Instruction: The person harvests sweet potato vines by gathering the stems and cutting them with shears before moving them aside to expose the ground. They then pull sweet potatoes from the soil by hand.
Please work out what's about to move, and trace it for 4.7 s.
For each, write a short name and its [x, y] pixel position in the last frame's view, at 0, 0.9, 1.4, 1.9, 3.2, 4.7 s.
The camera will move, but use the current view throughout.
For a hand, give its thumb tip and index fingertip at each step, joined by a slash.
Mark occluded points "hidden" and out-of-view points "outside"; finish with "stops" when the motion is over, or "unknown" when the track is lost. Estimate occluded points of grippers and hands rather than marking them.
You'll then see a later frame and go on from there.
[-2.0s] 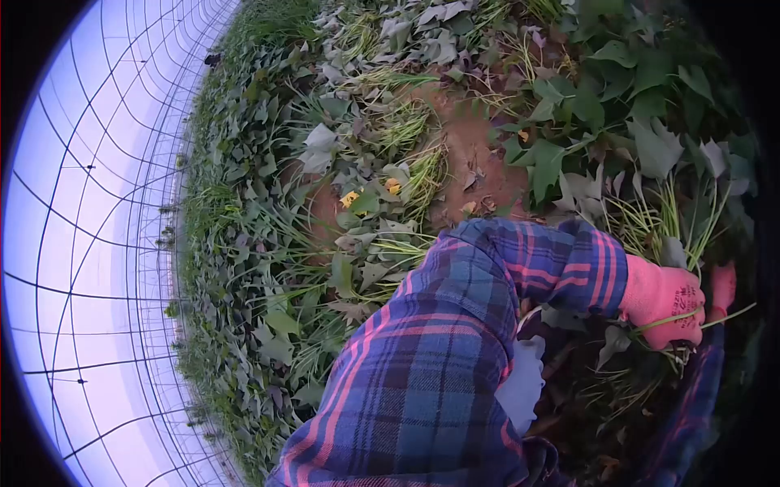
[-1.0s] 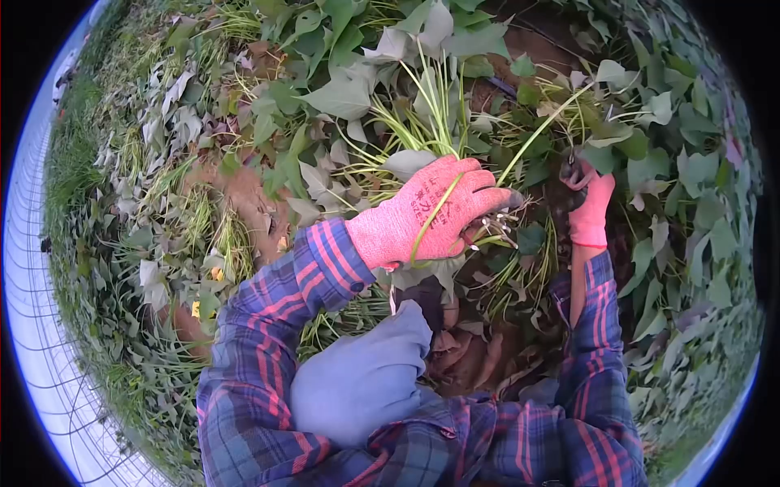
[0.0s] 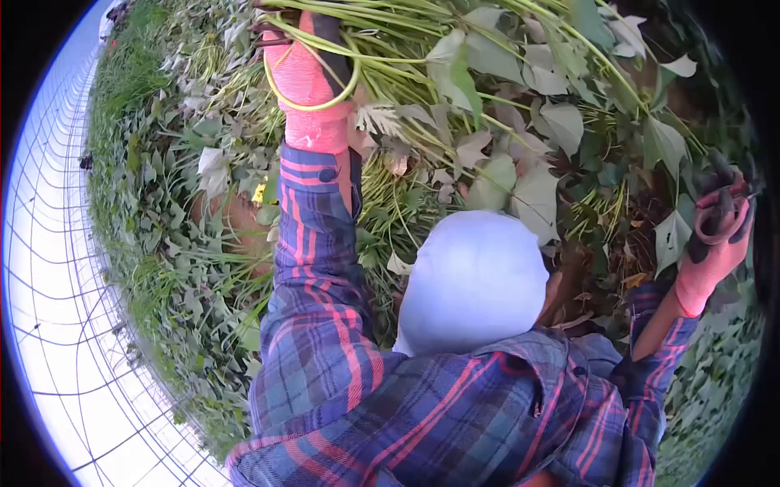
pink-handled shears: [721, 205] [579, 106] hidden hidden [554, 137] [664, 231]
thick bundle of sweet potato vines: [396, 55] [358, 120] [502, 96] [538, 107] [504, 93] outside
left hand: [335, 18]/outside [314, 66]/[307, 44] [551, 57]/[527, 20] [525, 126]/[491, 17] [508, 214]/[500, 116] [383, 35]/[364, 23]
right hand: [722, 196]/[730, 174] [531, 153]/[559, 28] [516, 176]/[521, 113] [533, 139]/[539, 109] [496, 155]/[510, 87] [665, 223]/[655, 228]

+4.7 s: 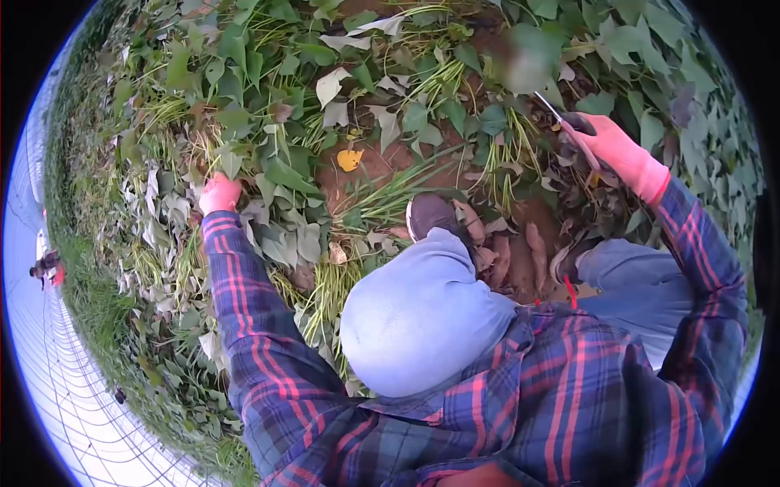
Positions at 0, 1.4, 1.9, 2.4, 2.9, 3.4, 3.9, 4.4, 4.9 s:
pink-handled shears: [570, 131] [655, 181] [645, 138] [626, 113] [594, 132] [606, 129] [623, 93] [621, 80] [602, 81]
bunch of leafy sweet potato vines: hidden hidden hidden [515, 28] [551, 45] [523, 46] [508, 22] [542, 36] [570, 34]
left hand: [238, 180]/[220, 180] [550, 178]/[546, 169] [588, 44]/[587, 33] [550, 83]/[542, 68] [614, 107]/[609, 98] [588, 76]/[576, 62] [549, 27]/[544, 42] [592, 69]/[598, 62] [611, 80]/[604, 68]
right hand: [564, 126]/[562, 136] [658, 182]/[655, 195] [652, 126]/[644, 124] [628, 110]/[621, 121] [591, 117]/[589, 125] [607, 123]/[604, 136] [623, 86]/[620, 100] [620, 68]/[616, 80] [601, 74]/[596, 80]

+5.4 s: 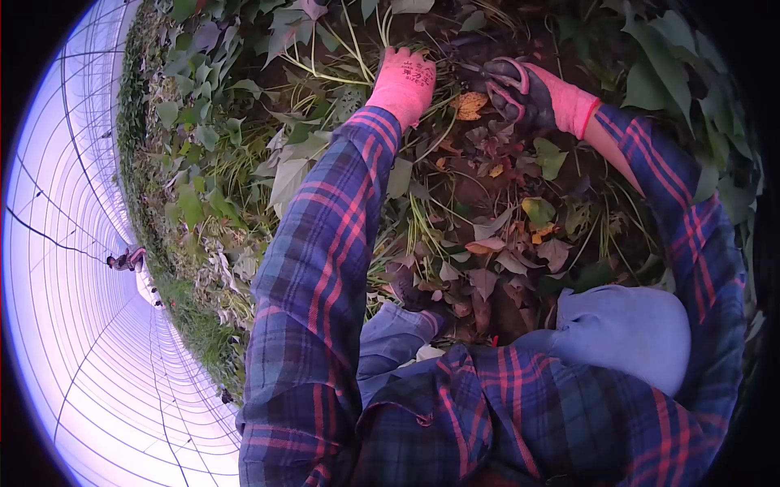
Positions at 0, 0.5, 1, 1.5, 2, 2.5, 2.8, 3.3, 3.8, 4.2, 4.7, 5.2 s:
pink-handled shears: [494, 80] [488, 79] [496, 85] [475, 77] [469, 78] [474, 88] [478, 94] [464, 79] [451, 75] [468, 84] [510, 102] [489, 105]
bunch of leafy sweet potato vines: [353, 88] [356, 84] [321, 93] [344, 80] [336, 86] [338, 87] [325, 91] [333, 93] [336, 95] [338, 102] [223, 153] [238, 296]
left hand: [429, 81]/[422, 67] [435, 69]/[429, 60] [322, 34]/[311, 31] [427, 53]/[433, 35] [422, 60]/[418, 38] [426, 74]/[421, 50] [384, 73]/[373, 44] [414, 73]/[405, 51] [415, 85]/[410, 57] [412, 80]/[410, 53] [159, 168]/[148, 153] [194, 305]/[177, 273]
right hand: [492, 69]/[491, 85] [481, 69]/[479, 80] [485, 81]/[487, 93] [473, 56]/[472, 77] [466, 60]/[464, 82] [463, 76]/[473, 95] [480, 98]/[481, 110] [456, 69]/[465, 87] [447, 54]/[438, 62] [460, 67]/[448, 80] [511, 116]/[514, 113] [498, 119]/[507, 111]

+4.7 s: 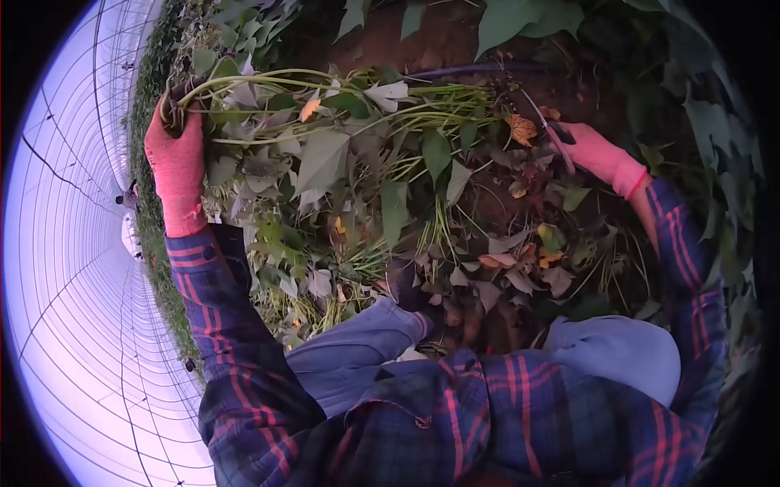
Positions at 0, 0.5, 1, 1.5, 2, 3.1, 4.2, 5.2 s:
pink-handled shears: [551, 131] [532, 129] [543, 116] [539, 135] [532, 135] [549, 147] [560, 115] [483, 59]
bunch of leafy sweet potato vines: [268, 103] [262, 252] [405, 173] [409, 168] [396, 163] [371, 248] [274, 269] [340, 275]
left hand: [197, 99]/[189, 82] [208, 251]/[199, 210] [488, 172]/[490, 150] [487, 157]/[490, 144] [475, 146]/[475, 132] [330, 240]/[337, 203] [233, 274]/[224, 249] [299, 283]/[285, 260]
right hand: [550, 144]/[551, 142] [538, 144]/[546, 139] [546, 109]/[536, 111] [542, 135]/[525, 131] [540, 128]/[524, 128] [547, 143]/[551, 152] [568, 116]/[560, 107] [505, 72]/[499, 53]

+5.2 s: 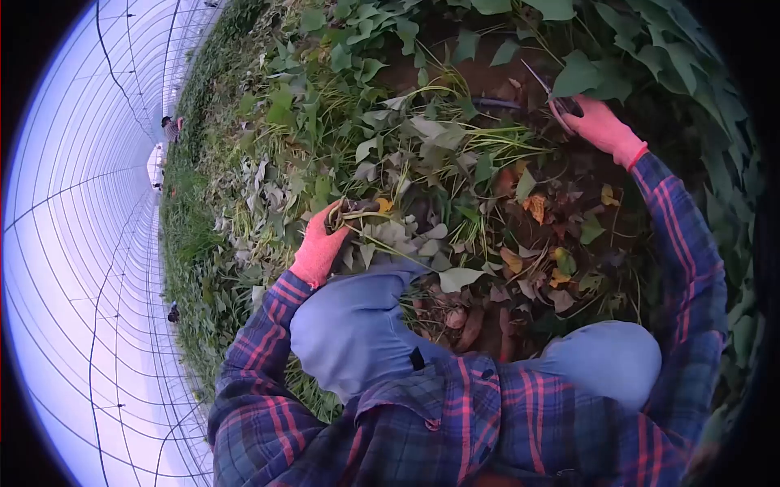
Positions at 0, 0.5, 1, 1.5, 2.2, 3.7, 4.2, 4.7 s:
pink-handled shears: [552, 100] [547, 110] [539, 104] [420, 71] [383, 77] [387, 88] [381, 95] [381, 96]
bunch of leafy sweet potato vines: [384, 231] [416, 137] [354, 121] [330, 140] [323, 135] [317, 112] [351, 115] [344, 115]
left hand: [347, 224]/[340, 202] [388, 125]/[388, 113] [384, 97]/[386, 92] [349, 113]/[348, 107] [340, 114]/[336, 107] [334, 96]/[333, 91] [372, 84]/[371, 88] [363, 89]/[356, 91]
right hand: [565, 113]/[564, 100] [558, 116]/[553, 102] [544, 113]/[546, 99] [411, 69]/[420, 67] [380, 77]/[390, 81] [382, 86]/[391, 88] [375, 94]/[384, 99] [379, 94]/[386, 96]

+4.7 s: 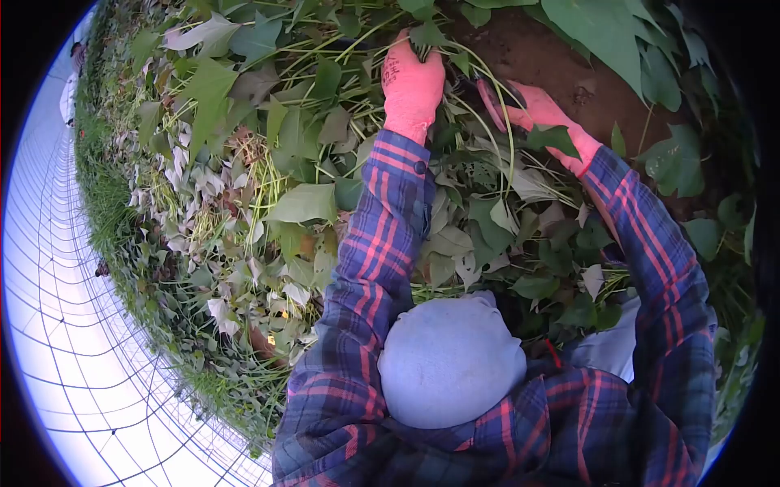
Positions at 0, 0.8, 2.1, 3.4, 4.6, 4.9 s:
pink-handled shears: [487, 100] [470, 24] [506, 162] [485, 142] [487, 150] [508, 185]
bunch of leafy sweet potato vines: [378, 97] [367, 190] [348, 132] [348, 125] [357, 136] [361, 140]
left hand: [439, 56]/[409, 45] [353, 163]/[337, 137] [435, 124]/[433, 102] [443, 105]/[451, 77] [444, 123]/[446, 96] [443, 123]/[444, 99]
right hand: [495, 103]/[490, 97] [478, 40]/[471, 37] [520, 168]/[503, 167] [497, 128]/[484, 149] [483, 143]/[487, 160] [504, 201]/[502, 198]

